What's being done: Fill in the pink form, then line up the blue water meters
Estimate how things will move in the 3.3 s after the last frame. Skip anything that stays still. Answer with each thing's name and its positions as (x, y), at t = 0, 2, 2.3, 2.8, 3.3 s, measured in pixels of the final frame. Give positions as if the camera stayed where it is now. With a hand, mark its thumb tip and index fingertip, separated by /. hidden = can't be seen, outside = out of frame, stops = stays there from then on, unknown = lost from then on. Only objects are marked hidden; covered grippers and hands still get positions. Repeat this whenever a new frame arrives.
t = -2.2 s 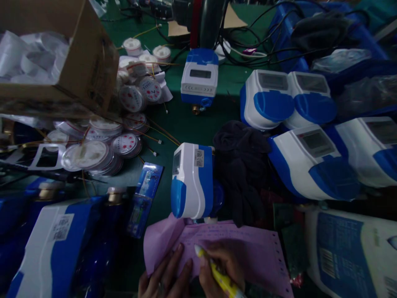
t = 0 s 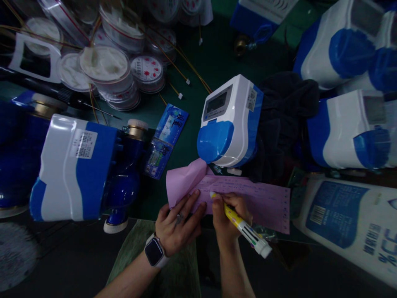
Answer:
yellow multicolor pen: (245, 228) outside (241, 226) (237, 231) (231, 231)
pink multi-page paper form: (228, 198) (232, 198) (223, 184) (216, 181) (213, 187)
left hand: (198, 216)/(205, 204) (182, 204)/(182, 205) (173, 198)/(171, 199) (186, 200)/(185, 183) (188, 200)/(182, 183)
right hand: (217, 194)/(219, 202) (294, 297)/(329, 294) (216, 199)/(217, 194) (211, 198)/(214, 201) (208, 198)/(211, 202)

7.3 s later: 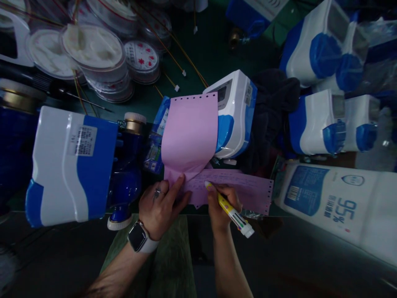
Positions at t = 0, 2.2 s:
pink multi-page paper form: (208, 172) (218, 177)

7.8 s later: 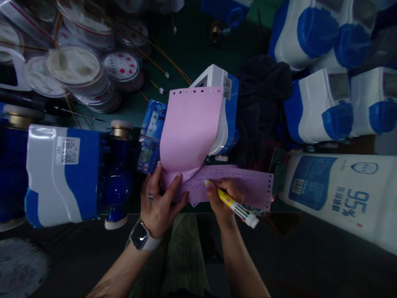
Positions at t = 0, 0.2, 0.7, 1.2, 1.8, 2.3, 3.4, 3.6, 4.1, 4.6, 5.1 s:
yellow multicolor pen: (234, 206) (233, 206) (235, 208) (237, 208) (236, 217) (212, 224) (256, 201) (252, 202) (252, 203) (251, 203) (255, 202)
pink multi-page paper form: (206, 170) (206, 170) (206, 170) (206, 170) (206, 170) (194, 169) (183, 170) stops
left hand: (183, 191)/(181, 176) (183, 191)/(180, 176) (183, 191)/(181, 176) (183, 191)/(181, 176) (182, 192)/(181, 177) (188, 226)/(201, 218) (188, 202)/(193, 195) (188, 207)/(195, 198) stops
right hand: (211, 182)/(213, 188) (210, 182)/(212, 188) (211, 182)/(213, 189) (214, 181)/(214, 189) (221, 196)/(226, 187) (202, 208)/(201, 195) (232, 184)/(233, 186) (228, 182)/(230, 187) (228, 183)/(229, 188) (231, 183)/(231, 188) (233, 182)/(233, 187)

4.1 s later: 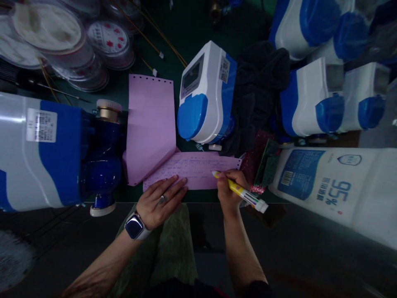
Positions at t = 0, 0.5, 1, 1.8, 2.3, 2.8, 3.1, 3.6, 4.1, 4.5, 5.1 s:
yellow multicolor pen: (243, 193) (242, 192) (245, 192) (248, 192) (256, 201) (296, 244) (293, 241) (289, 239) (288, 247) (282, 244) (280, 242)
pink multi-page paper form: (176, 159) (176, 159) (176, 159) (176, 159) (176, 159) (176, 160) (176, 160) (179, 155) (178, 162) (179, 162) (189, 167)
left hand: (179, 198)/(187, 189) (180, 198)/(188, 190) (180, 198)/(187, 189) (179, 198)/(187, 189) (161, 198)/(169, 187) (160, 195)/(165, 186) (162, 189)/(162, 188) (158, 174)/(156, 173) (152, 188)/(154, 163) (162, 164)/(145, 128) (202, 208)/(208, 208)
right hand: (221, 173)/(221, 179) (223, 173)/(223, 179) (226, 173)/(225, 177) (226, 174)/(226, 178) (236, 180)/(236, 184) (300, 230)/(305, 210) (299, 227)/(306, 208) (295, 223)/(298, 206) (293, 232)/(309, 219) (283, 231)/(299, 216) (280, 225)/(296, 213)

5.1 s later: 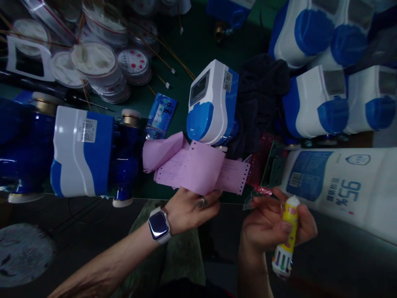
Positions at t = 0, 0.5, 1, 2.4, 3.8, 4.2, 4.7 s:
yellow multicolor pen: (287, 237) (264, 221) (251, 187) (250, 188) (262, 184) (260, 131) (246, 139)
left hand: (210, 205)/(215, 206) (208, 207)/(210, 180) (209, 204)/(209, 180) unknown
right hand: (285, 220)/(301, 209) (251, 202)/(251, 186) (227, 170)/(229, 174) (229, 170)/(229, 175) (244, 171)/(244, 175) (262, 147)/(271, 134) (226, 185)/(229, 170)

